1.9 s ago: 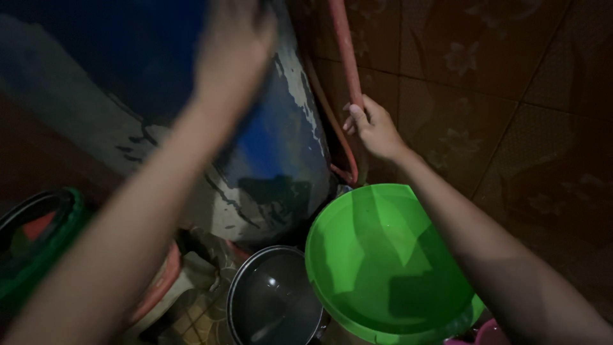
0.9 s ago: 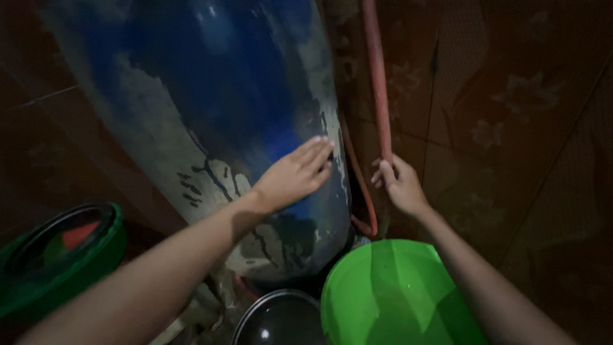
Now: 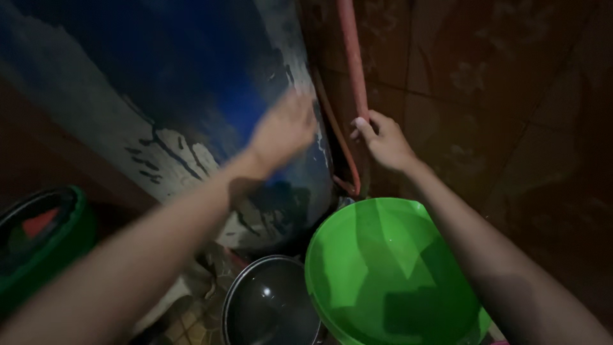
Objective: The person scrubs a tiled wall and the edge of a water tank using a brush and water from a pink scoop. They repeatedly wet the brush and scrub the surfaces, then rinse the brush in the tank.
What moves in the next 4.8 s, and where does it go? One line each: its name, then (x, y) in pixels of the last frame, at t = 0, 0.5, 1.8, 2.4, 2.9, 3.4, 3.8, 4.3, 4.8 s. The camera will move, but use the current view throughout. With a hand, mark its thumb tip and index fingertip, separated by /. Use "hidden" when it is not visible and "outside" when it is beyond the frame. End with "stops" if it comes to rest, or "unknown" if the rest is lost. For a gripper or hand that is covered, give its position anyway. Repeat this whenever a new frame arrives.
dark scrub brush: hidden hidden (185, 80) (202, 98) (291, 212) (287, 123) hidden hidden hidden
thick pink hose: (353, 58) (359, 67) (361, 67) (363, 62) (367, 77) (367, 87) (368, 90) (369, 104) (369, 104)
left hand: (300, 121)/(305, 104) (316, 156)/(317, 139) (197, 119)/(208, 98) (199, 121)/(209, 102) (277, 224)/(295, 212) (279, 148)/(287, 134) (301, 202)/(319, 187) (318, 216)/(320, 205) (312, 215)/(320, 187)
right hand: (359, 118)/(355, 123) (359, 118)/(364, 118) (366, 111)/(359, 118) (369, 112)/(362, 121) (369, 108)/(362, 115) (368, 111)/(361, 118) (366, 113)/(359, 119) (352, 186)/(348, 207) (322, 204)/(314, 207)

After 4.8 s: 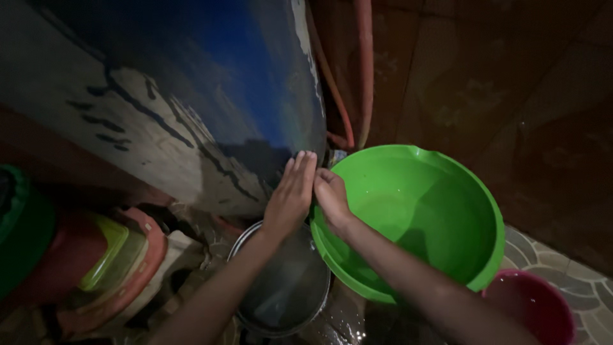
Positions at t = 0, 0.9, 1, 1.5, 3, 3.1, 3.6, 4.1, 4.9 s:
dark scrub brush: hidden (302, 173) (300, 179) (309, 167) (254, 157) (265, 182) (180, 124) hidden hidden
left hand: (304, 186)/(311, 155) (274, 223)/(282, 214) (276, 228)/(281, 220) (277, 245)/(283, 233) (292, 242)/(291, 235) (294, 244)/(293, 238) (302, 238)/(303, 234) (306, 245)/(305, 240) (327, 163)/(336, 136)
right hand: (313, 174)/(303, 178) (298, 173)/(313, 164) (292, 181)/(306, 168) (301, 172)/(317, 159) (274, 166)/(255, 158) (285, 181)/(262, 174) (211, 143)/(187, 122) (220, 142)/(188, 124) (329, 111)/(326, 121)

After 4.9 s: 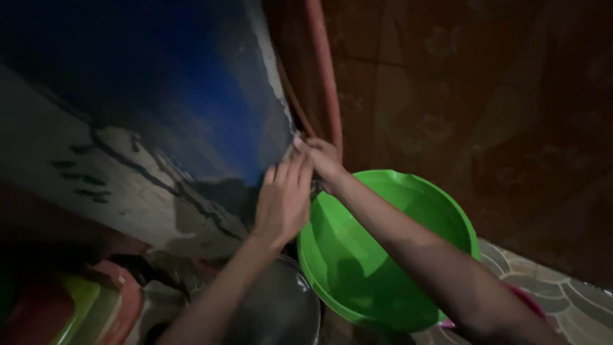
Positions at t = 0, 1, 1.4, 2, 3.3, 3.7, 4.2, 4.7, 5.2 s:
dark scrub brush: hidden hidden hidden hidden (336, 191) (388, 208) (444, 215) (470, 202) (566, 181)
pink water scoop: (499, 306) (499, 306) (499, 306) (499, 306) (499, 306) (499, 306) (531, 302) outside hidden
thick pink hose: (326, 72) (310, 45) (308, 47) (305, 46) hidden hidden hidden hidden hidden
left hand: (301, 190)/(307, 165) (285, 155)/(290, 133) (234, 43)/(240, 27) (291, 163)/(293, 145) (320, 180)/(334, 175) (376, 199)/(394, 196) (428, 204)/(446, 198) (459, 187)/(471, 190) (546, 152)/(552, 163)
right hand: (299, 140)/(298, 150) (306, 163)/(315, 171) (309, 141)/(330, 143) (311, 134)/(322, 136) (388, 155)/(384, 157) (480, 269)/(478, 270) (474, 324)/(441, 322) outside outside

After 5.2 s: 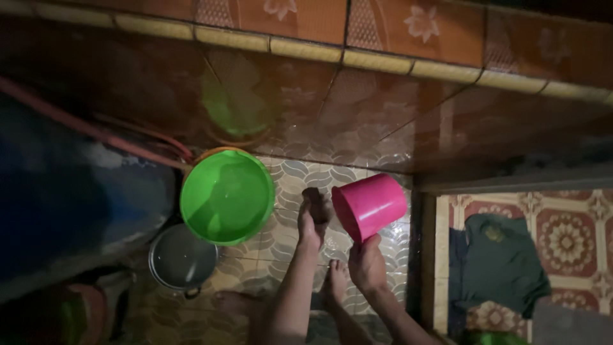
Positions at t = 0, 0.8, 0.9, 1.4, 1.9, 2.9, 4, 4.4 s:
dark scrub brush: (315, 204) (292, 199) (287, 211) (302, 168) (331, 155) (266, 224) (134, 228) (99, 230)
pink water scoop: (369, 206) (350, 248) (378, 225) hidden outside hidden outside hidden
left hand: (306, 199)/(314, 192) (289, 198)/(297, 197) (281, 197)/(284, 194) (292, 172)/(294, 165) (324, 157)/(310, 147) (264, 214)/(260, 204) (67, 209)/(72, 200) (88, 214)/(93, 217)
right hand: (357, 243)/(369, 238) (353, 264)/(360, 240) (361, 253)/(366, 228) outside outside (416, 321)/(395, 309) (61, 274)/(64, 260) (75, 261)/(76, 271)

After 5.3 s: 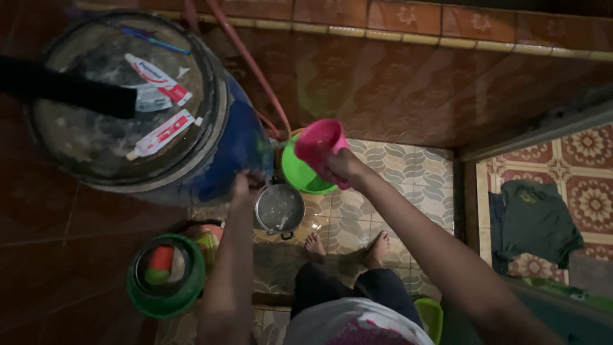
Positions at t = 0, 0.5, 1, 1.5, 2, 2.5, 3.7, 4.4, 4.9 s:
dark scrub brush: (255, 180) (271, 183) (308, 158) (382, 146) (396, 134) (409, 122) (429, 121) (421, 165) (388, 165)
pink water scoop: (321, 146) (320, 166) (374, 158) (477, 141) (518, 94) outside (589, 7) (483, 157) (429, 163)
left hand: (248, 168)/(251, 172) (265, 168)/(269, 168) (311, 145)/(313, 144) (390, 134)/(388, 137) (419, 118)/(423, 112) (416, 112)/(413, 120) (427, 111)/(429, 113) (425, 159)/(425, 158) (395, 161)/(386, 163)
right hand: (324, 165)/(323, 169) (309, 193)/(307, 189) (365, 189)/(362, 192) (433, 192)/(440, 174) (475, 161)/(481, 146) (475, 50)/(479, 39) (532, 82)/(527, 83) (470, 194)/(475, 194) (433, 190)/(434, 186)

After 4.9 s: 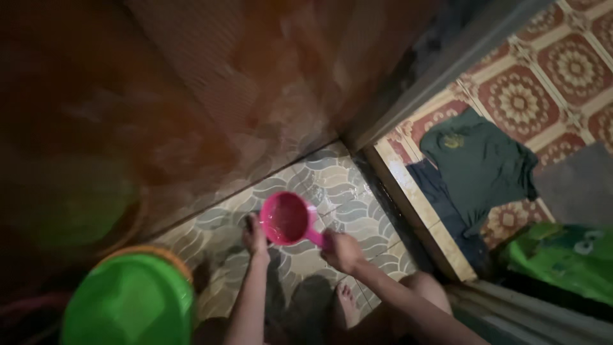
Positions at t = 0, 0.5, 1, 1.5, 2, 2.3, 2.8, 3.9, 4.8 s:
dark scrub brush: (251, 224) (255, 213) (296, 237) (310, 40) (314, 90) (316, 108) hidden (296, 231) (412, 255)
pink water scoop: (287, 218) (283, 220) (290, 234) (306, 247) (306, 247) (306, 247) (306, 247) (306, 248) (372, 260)
left hand: (256, 215)/(249, 218) (268, 217)/(249, 215) (294, 234)/(288, 228) (302, 52)/(325, 23) (287, 182)/(302, 164) (307, 136)/(318, 113) (302, 138)/(330, 104) (295, 229)/(297, 221) (348, 240)/(357, 230)
right hand: (323, 251)/(323, 241) (306, 246)/(306, 225) (315, 250)/(320, 230) (317, 175)/(321, 169) (320, 159)/(325, 145) (328, 135)/(324, 121) (306, 131)/(342, 101) (298, 256)/(301, 244) (407, 269)/(422, 242)

